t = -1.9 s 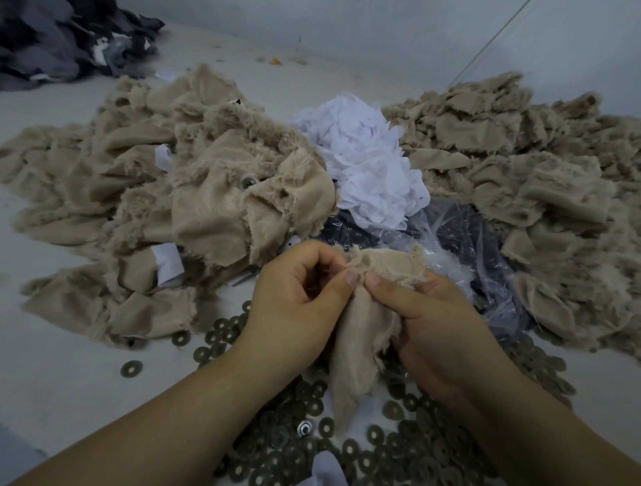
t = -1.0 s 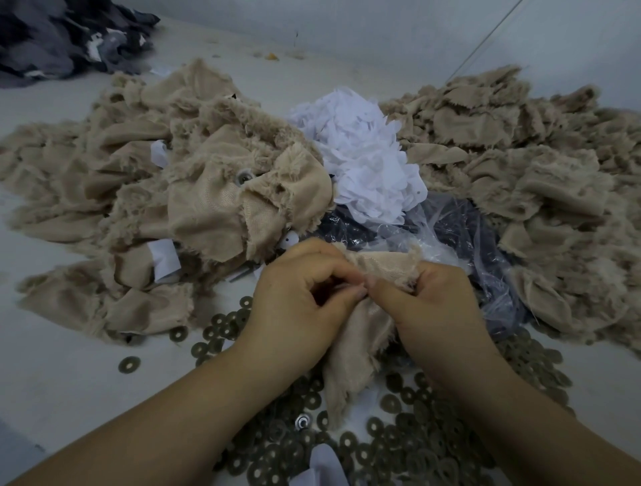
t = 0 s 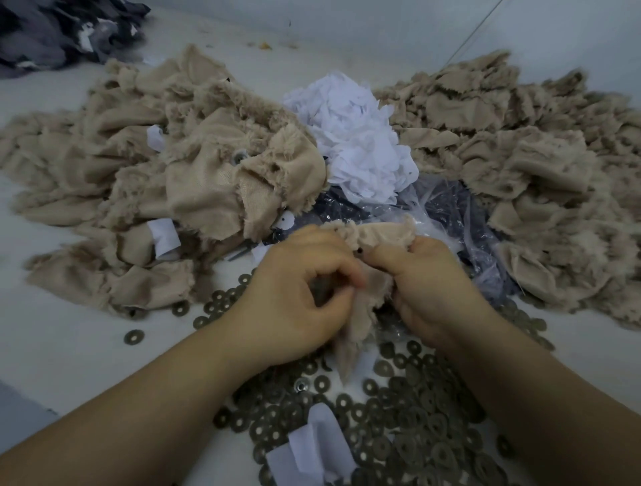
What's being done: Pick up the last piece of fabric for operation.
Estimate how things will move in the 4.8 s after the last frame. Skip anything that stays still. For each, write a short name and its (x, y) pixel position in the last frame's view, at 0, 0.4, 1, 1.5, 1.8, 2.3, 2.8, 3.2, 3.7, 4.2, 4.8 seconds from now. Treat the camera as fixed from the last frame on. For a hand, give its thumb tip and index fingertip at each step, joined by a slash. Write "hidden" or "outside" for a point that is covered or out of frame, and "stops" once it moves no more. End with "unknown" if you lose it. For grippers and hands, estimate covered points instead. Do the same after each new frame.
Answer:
beige furry fabric piece: (367, 291) (361, 251) (358, 259) (371, 285) (369, 294) (363, 299) (365, 297) (366, 294) (368, 295) (369, 296) (364, 290)
left hand: (351, 283)/(363, 284) (409, 382)/(412, 354) (416, 368)/(427, 363) (386, 298)/(396, 293) (361, 259)/(369, 258) (355, 248)/(365, 231) (356, 256)/(361, 234) (359, 252)/(362, 232) (363, 252)/(361, 230) (363, 251)/(359, 243) (353, 236)/(350, 224)
right hand: (358, 258)/(355, 254) (365, 253)/(365, 247) (366, 253)/(375, 252) (364, 262)/(364, 263) (365, 256)/(366, 259) (360, 255)/(353, 252) (360, 249)/(356, 248) (364, 246)/(352, 244) (366, 244)/(351, 238) (365, 244)/(350, 240) (365, 235)/(349, 232)

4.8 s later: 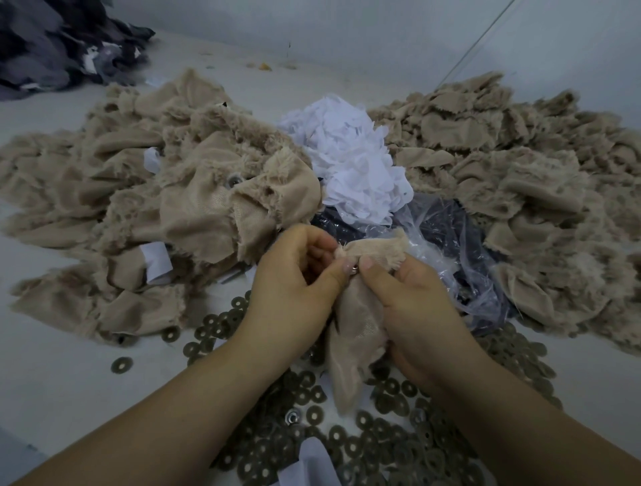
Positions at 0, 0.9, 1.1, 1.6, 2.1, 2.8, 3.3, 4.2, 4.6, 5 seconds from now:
beige furry fabric piece: (359, 315) (359, 321) (361, 320) (348, 302) (352, 295) (332, 268) (335, 273) (329, 269) (325, 266) (330, 283)
dark round washer: (354, 270) (352, 275) (353, 276) (334, 248) (346, 237) hidden hidden hidden hidden (335, 223)
left hand: (347, 259)/(344, 248) (349, 246)/(346, 280) (351, 247)/(350, 281) (310, 222)/(313, 268) (326, 237)/(335, 265) (296, 221)/(309, 246) (302, 226)/(314, 251) (294, 221)/(303, 247) (287, 219)/(303, 244) (312, 231)/(322, 250)
right hand: (359, 258)/(344, 254) (356, 262)/(342, 257) (357, 262)/(344, 256) (335, 270)/(323, 262) (360, 250)/(334, 243) (377, 283)/(368, 283) (360, 295)/(362, 286) (364, 277)/(361, 270) (349, 271)/(347, 264) (345, 264)/(320, 253)

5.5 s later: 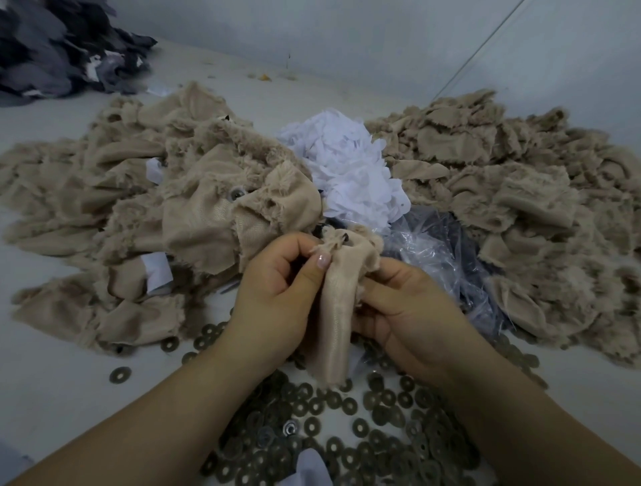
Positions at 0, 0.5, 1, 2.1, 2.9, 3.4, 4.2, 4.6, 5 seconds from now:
beige furry fabric piece: (338, 301) (344, 301) (349, 299) (349, 309) (339, 318) (344, 313) (344, 285) (349, 296) (356, 287)
dark round washer: (344, 238) (345, 247) (335, 250) (346, 253) hidden hidden hidden hidden hidden
left hand: (325, 252)/(333, 266) (339, 270)/(333, 276) (336, 272)/(325, 285) (338, 272)/(328, 283) (320, 221)/(331, 213) (340, 221)/(338, 222) (332, 203)/(326, 211) (344, 202)/(344, 196) (350, 190)/(356, 193)
right hand: (339, 280)/(326, 270) (347, 282)/(350, 278) (348, 264)/(355, 289) (349, 276)/(355, 288) (345, 281)/(338, 264) (351, 276)/(347, 253) (337, 248)/(338, 212) (336, 253)/(344, 210) (353, 245)/(372, 196)

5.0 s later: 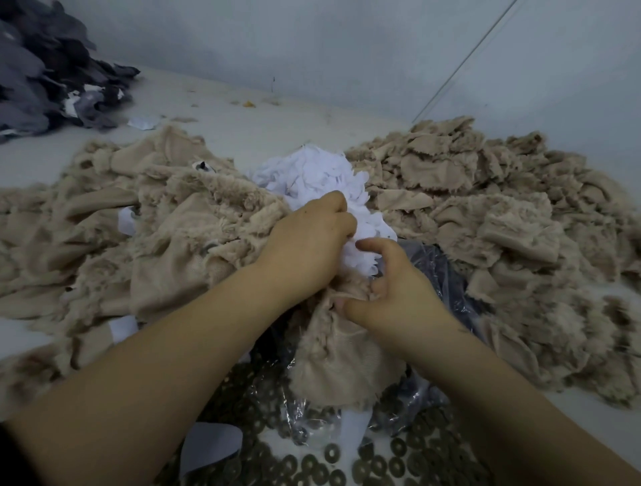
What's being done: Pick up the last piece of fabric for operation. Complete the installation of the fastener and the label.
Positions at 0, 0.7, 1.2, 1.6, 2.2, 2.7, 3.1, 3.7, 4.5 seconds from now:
beige furry fabric piece: (340, 341) (326, 327) (327, 329) (329, 369) (331, 381) (327, 378) (326, 376) (323, 380) (323, 383)
white fabric label: hidden (337, 240) (334, 247) (320, 286) (337, 319) (332, 312) (311, 322) (325, 304) (340, 331)
left hand: (332, 234)/(338, 237) (314, 223)/(323, 229) (312, 226)/(309, 238) (300, 274)/(312, 280) (335, 319)/(343, 303) (328, 331)/(319, 329) (318, 297)/(320, 324) (324, 277)/(318, 304) (342, 305)/(338, 326)
right hand: (335, 296)/(354, 241) (310, 284)/(319, 235) (316, 285)/(328, 226) (326, 322)/(336, 278) (327, 330)/(328, 291) (328, 330)/(329, 308) (329, 331)/(331, 306) (324, 334)/(326, 321) (331, 340)/(326, 337)

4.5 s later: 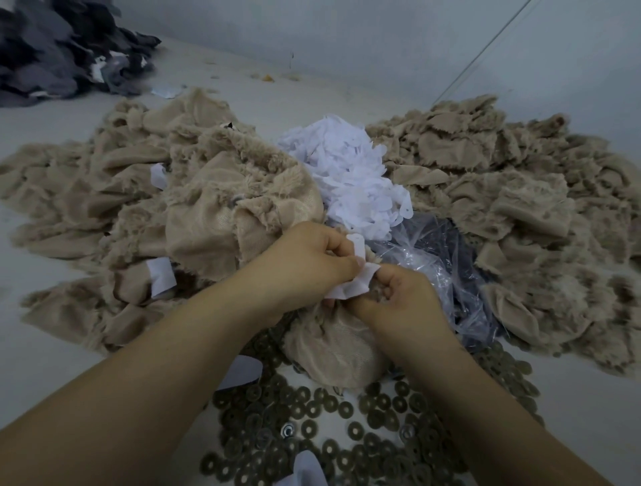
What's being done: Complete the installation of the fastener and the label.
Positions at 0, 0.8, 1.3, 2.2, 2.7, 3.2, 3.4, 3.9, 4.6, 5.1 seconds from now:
white fabric label: (355, 282) (358, 287) (341, 277) (352, 271) (351, 283) (347, 281) (346, 279) (352, 279) (363, 276) (366, 281)
left hand: (358, 258)/(353, 277) (356, 296)/(356, 283) (340, 262)/(341, 274) (351, 285)/(346, 293) (347, 306)/(329, 296) (351, 305)/(329, 298) (350, 304)/(329, 296) (349, 306)/(334, 302) (336, 274)/(330, 288) (343, 289)/(329, 301)
right hand: (346, 292)/(341, 289) (339, 294)/(330, 284) (336, 291)/(333, 287) (335, 289)/(339, 283) (328, 289)/(333, 284) (328, 291)/(333, 283) (333, 292)/(333, 285) (342, 283)/(341, 288) (350, 274)/(348, 274) (351, 281)/(352, 288)

